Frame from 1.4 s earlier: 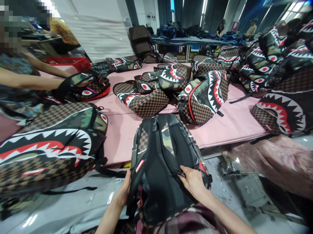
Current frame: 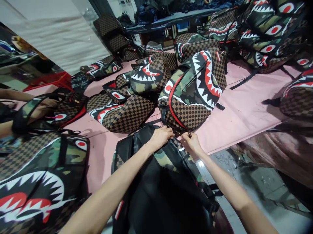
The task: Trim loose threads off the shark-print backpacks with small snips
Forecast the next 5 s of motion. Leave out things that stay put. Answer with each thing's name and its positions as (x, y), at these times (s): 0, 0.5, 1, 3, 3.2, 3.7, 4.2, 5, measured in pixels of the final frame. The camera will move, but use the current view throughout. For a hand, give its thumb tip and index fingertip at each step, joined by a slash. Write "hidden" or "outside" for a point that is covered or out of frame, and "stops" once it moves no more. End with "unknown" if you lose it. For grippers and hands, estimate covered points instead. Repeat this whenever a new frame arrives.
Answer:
shark-print checkered camo backpack: (161, 182) (161, 180) (163, 181) (164, 192) (161, 197) (160, 191) (135, 197) outside
small thread snips: (189, 135) (174, 136) (169, 134) (183, 147) (184, 147) (185, 146) (124, 155) (120, 175)
left hand: (172, 136)/(171, 139) (163, 129)/(164, 132) (163, 130)/(163, 132) unknown
right hand: (184, 135)/(183, 138) (176, 138)/(176, 135) (172, 135)/(172, 135) (179, 149)/(180, 143) (178, 149)/(179, 142) (177, 150)/(180, 143) (122, 158)/(121, 147) (113, 188)/(120, 173)

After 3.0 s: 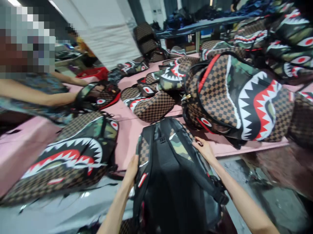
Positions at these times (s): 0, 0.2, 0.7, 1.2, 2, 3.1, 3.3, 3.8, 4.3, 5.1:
shark-print checkered camo backpack: (176, 175) (174, 179) (174, 173) (156, 171) (130, 222) (179, 233) outside (174, 224) stops
small thread snips: (198, 141) (198, 141) (199, 141) (152, 136) (164, 140) (216, 168) (217, 167) (220, 165) (215, 167) (215, 166)
right hand: (194, 142)/(195, 138) (193, 142)/(194, 137) (192, 142)/(194, 138) (150, 137)/(149, 129) (160, 147)/(162, 140) (230, 175)/(226, 178) (234, 181)/(224, 185) (226, 172)/(229, 174) (224, 172)/(224, 175) (224, 172)/(226, 176)

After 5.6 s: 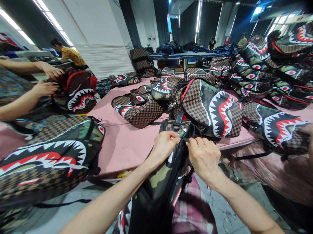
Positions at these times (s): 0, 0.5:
right hand: (192, 142)/(192, 147) (193, 139)/(193, 139)

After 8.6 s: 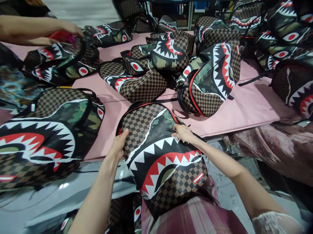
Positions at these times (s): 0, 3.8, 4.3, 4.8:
shark-print backpack with red lining: (161, 155) hidden hidden (156, 171)

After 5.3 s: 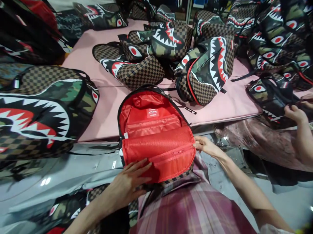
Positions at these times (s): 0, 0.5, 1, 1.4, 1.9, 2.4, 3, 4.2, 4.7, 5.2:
shark-print backpack with red lining: (156, 140) (158, 138) (159, 140) (160, 137) (161, 135) (160, 136) (161, 137) (158, 138) (159, 138) (162, 142)
left hand: (149, 179)/(156, 173) (178, 153)/(177, 152) (151, 171)/(151, 163) (199, 175)/(197, 149) (170, 173)/(164, 157) (195, 159)/(189, 147) (170, 124)/(168, 127) (140, 117)/(139, 120) (135, 114)/(137, 113) (167, 128)/(164, 133)
right hand: (192, 145)/(191, 145) (191, 145)/(191, 145) (192, 143)/(192, 144) (192, 144)/(193, 144) (192, 140)/(192, 142) (191, 141)/(192, 143) (192, 140)/(192, 143) (191, 139)/(192, 142) (190, 140)/(191, 143) (190, 111)/(190, 109)

